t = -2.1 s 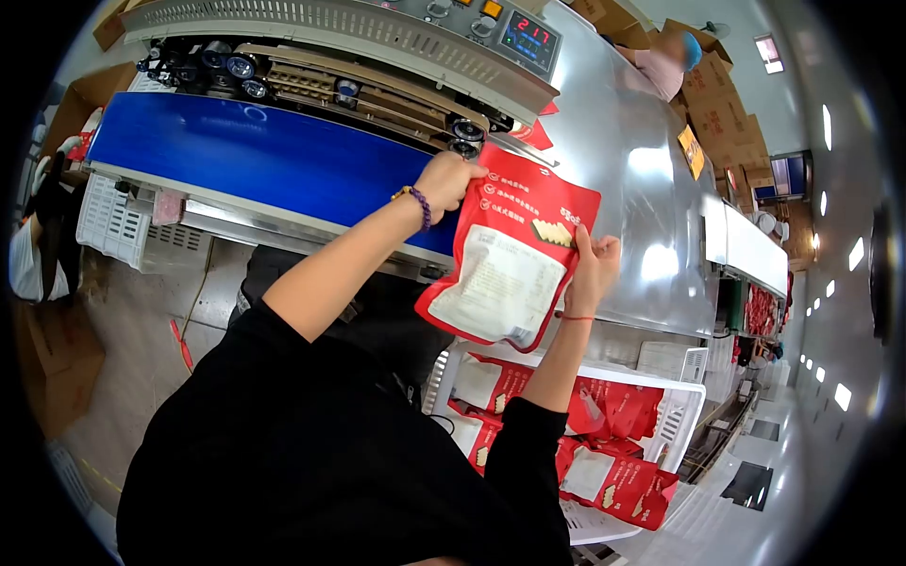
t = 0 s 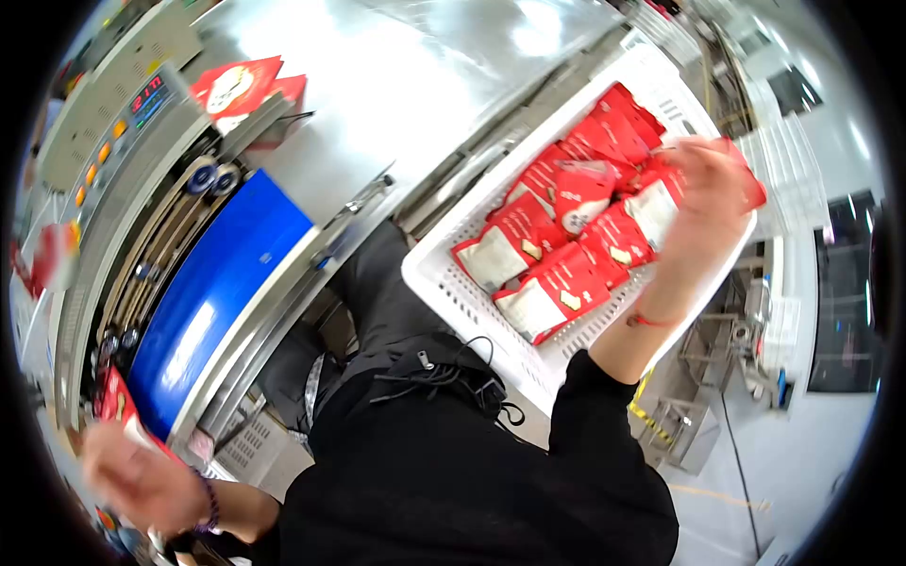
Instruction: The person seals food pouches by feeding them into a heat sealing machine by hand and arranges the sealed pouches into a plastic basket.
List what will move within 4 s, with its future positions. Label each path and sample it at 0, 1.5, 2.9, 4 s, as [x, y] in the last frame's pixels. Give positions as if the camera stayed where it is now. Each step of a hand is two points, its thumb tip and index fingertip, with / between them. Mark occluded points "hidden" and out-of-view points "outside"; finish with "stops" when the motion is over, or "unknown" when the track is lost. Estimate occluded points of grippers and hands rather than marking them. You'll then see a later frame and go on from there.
red snack pouch: hidden [141, 552] [241, 226] [99, 488]
left hand: [119, 492]/[121, 468] [221, 419]/[175, 376] [233, 179]/[246, 189] [374, 372]/[390, 385]
right hand: [714, 186]/[699, 169] [232, 357]/[215, 249] [341, 103]/[355, 90] [660, 136]/[673, 127]

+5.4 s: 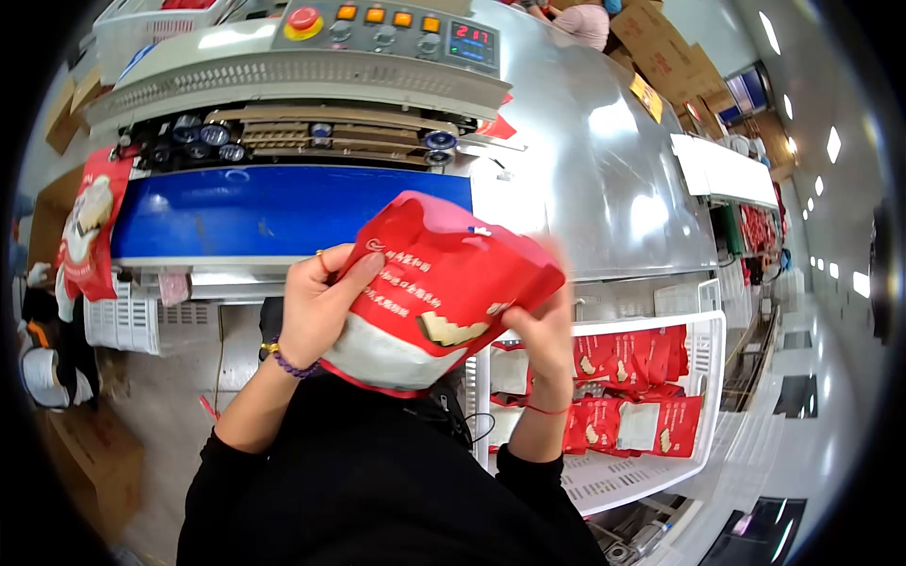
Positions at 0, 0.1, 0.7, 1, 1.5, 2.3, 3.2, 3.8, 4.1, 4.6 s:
red snack pouch: [432, 300] [441, 288] [519, 244] [496, 235] [413, 228] [99, 280] stops
red snack pouch: hidden hidden hidden hidden hidden [666, 418] [675, 378] [475, 288] [459, 265] [499, 243]
left hand: [381, 258]/[389, 253] [388, 252]/[398, 247] [482, 183]/[479, 194] [448, 158]/[446, 169] [311, 197]/[322, 225] [521, 377]/[512, 396] [490, 341]/[490, 347] [369, 286]/[390, 256] [366, 265]/[374, 242] [462, 190]/[457, 199]
right hand: [504, 308]/[529, 263] [493, 294]/[495, 272] [582, 217]/[584, 224] [553, 185]/[568, 201] [467, 161]/[490, 182] [676, 433]/[690, 438] [673, 391]/[688, 387] [534, 299]/[502, 244] [494, 316]/[501, 251] [566, 227]/[564, 225]

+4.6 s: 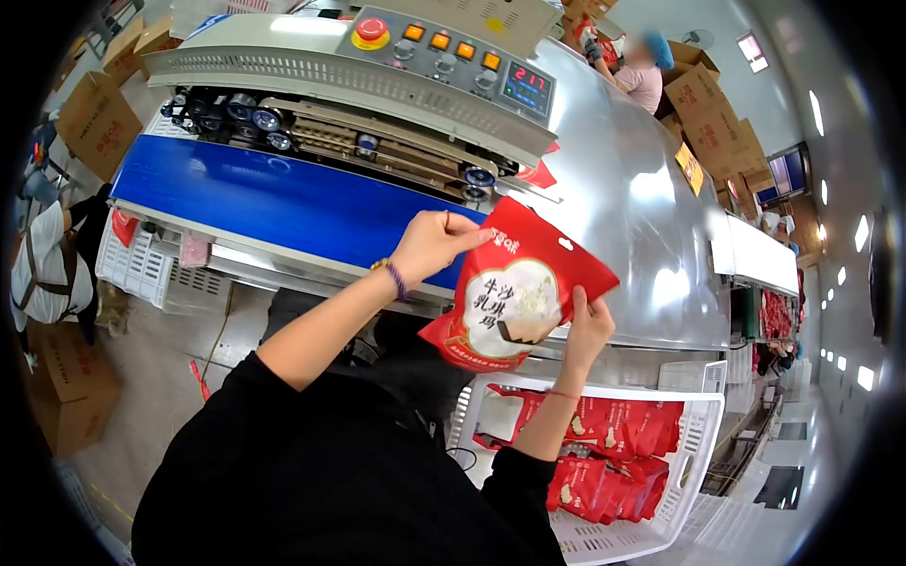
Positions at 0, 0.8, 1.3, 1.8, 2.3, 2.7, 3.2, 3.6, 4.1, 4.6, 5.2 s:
red snack pouch: [515, 287] [457, 255] [190, 181] [190, 181] [190, 181] [190, 181] [190, 181] hidden hidden hidden hidden
red snack pouch: hidden hidden [520, 464] [516, 463] [528, 430] [462, 390] [523, 299] [528, 274] [446, 250] [393, 249] [393, 249]
left hand: [486, 230]/[480, 238] [365, 223]/[368, 242] [450, 410]/[453, 416] [475, 428]/[476, 433] [480, 407]/[518, 366] [454, 357]/[463, 347] [482, 255]/[465, 252] [491, 205]/[489, 215] [383, 173]/[376, 194] [443, 339]/[424, 365] [490, 372]/[493, 365]
right hand: [581, 284]/[580, 281] [511, 203]/[534, 226] [529, 399]/[540, 408] [544, 454]/[548, 457] [542, 433]/[561, 440] [575, 416]/[641, 384] [586, 308]/[588, 302] [587, 250]/[595, 258] [523, 211]/[542, 221] [601, 347]/[589, 345] [532, 418]/[541, 416]

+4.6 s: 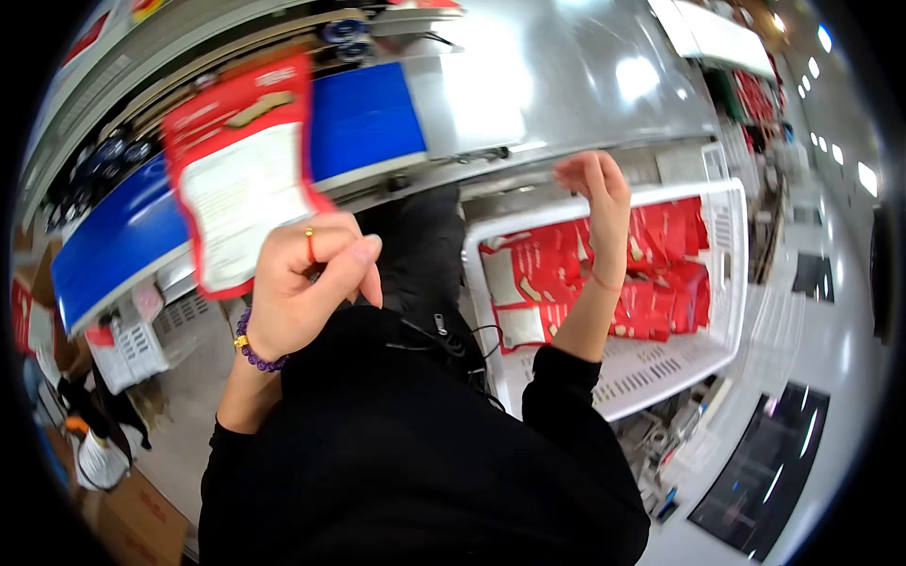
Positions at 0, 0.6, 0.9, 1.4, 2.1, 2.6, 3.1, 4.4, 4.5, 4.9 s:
red snack pouch: [527, 269] [532, 264] [513, 274] [403, 240] [456, 113] [443, 114] [327, 142] [93, 266] stops
red snack pouch: hidden hidden hidden hidden hidden hidden hidden [537, 286] [532, 301] [186, 446]
left hand: [367, 237]/[365, 281] [464, 238]/[464, 228] [472, 288]/[495, 222] [418, 251]/[421, 224] [398, 90]/[381, 117] [372, 54]/[378, 70] [226, 106]/[232, 110] [473, 255]/[493, 219] [490, 309]/[524, 240] [409, 281]/[418, 251]
right hand: [588, 156]/[572, 158] [544, 264]/[553, 258] [576, 329]/[578, 315] [560, 253]/[619, 164] [552, 136]/[537, 129] [511, 60]/[526, 56] [407, 59]/[426, 53] [555, 305]/[567, 304] [558, 330]/[574, 324] [643, 347]/[622, 196]

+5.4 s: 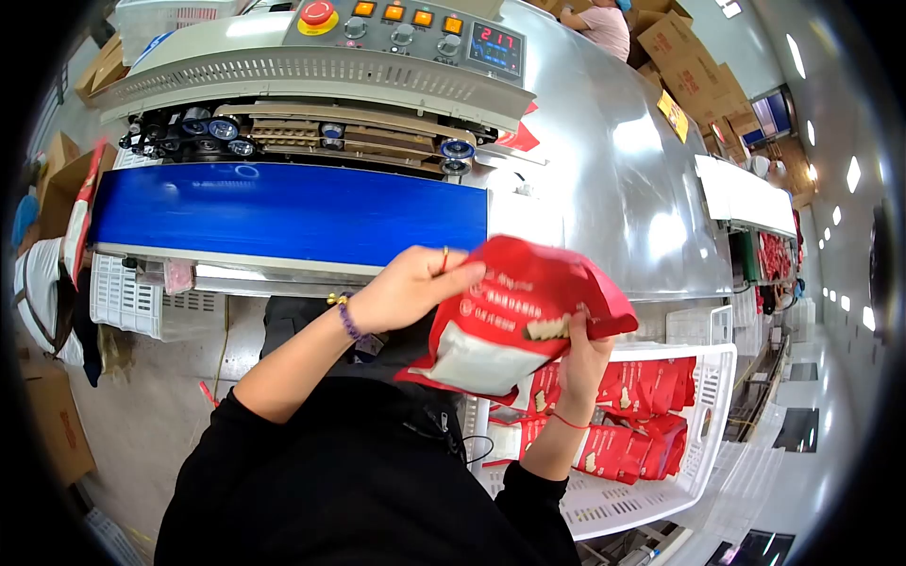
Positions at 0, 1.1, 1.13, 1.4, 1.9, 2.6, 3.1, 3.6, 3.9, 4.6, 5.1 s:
red snack pouch: [517, 317] [416, 228] [410, 229] [445, 281] [445, 281] [445, 281] [445, 281] [445, 281] hidden hidden hidden
red snack pouch: hidden hidden hidden hidden [602, 397] [557, 387] [444, 458] [445, 385] [496, 320] [479, 249] [382, 251]
left hand: [478, 265]/[471, 278] [344, 183]/[347, 200] [339, 195]/[344, 211] [448, 344]/[455, 350] [503, 378]/[506, 383] [505, 372]/[503, 367] [479, 419]/[506, 394] [441, 346]/[456, 329] [480, 246]/[455, 268] [436, 161]/[429, 176] [360, 209]/[370, 232]
right hand: [571, 309]/[574, 293] [492, 174]/[513, 188] [487, 176]/[507, 188] [576, 329]/[572, 325] [542, 427]/[560, 430] [577, 406]/[581, 406] [602, 430]/[618, 425] [519, 368]/[540, 349] [579, 296]/[585, 285] [549, 195]/[568, 208] [496, 203]/[497, 202]

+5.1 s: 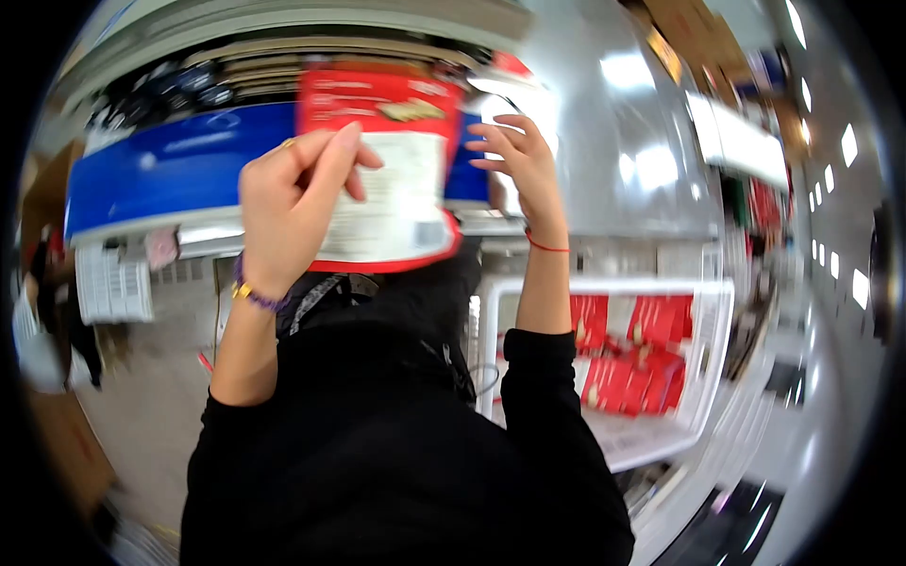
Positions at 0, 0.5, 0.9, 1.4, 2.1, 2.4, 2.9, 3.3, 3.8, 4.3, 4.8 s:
red snack pouch: hidden [550, 316] [549, 318] [584, 338] [493, 251] [521, 197] [504, 176] [414, 174] [463, 231] stops
left hand: [353, 134]/[365, 159] [556, 262]/[550, 275] [550, 270]/[544, 279] [537, 347]/[571, 279] [465, 211]/[473, 207] [488, 127]/[477, 137] [448, 87]/[443, 101] [315, 97]/[326, 114] [501, 228]/[498, 248] [541, 269]/[535, 284] [525, 285]/[522, 292]
right hand: [497, 128]/[496, 127] [572, 334]/[580, 337] [550, 329]/[550, 328] [656, 347]/[646, 348] [553, 258]/[563, 239] [582, 178]/[572, 176] [561, 133]/[577, 145] [492, 106]/[513, 115] [616, 313]/[605, 310] [631, 364]/[632, 371] [540, 354]/[564, 349]

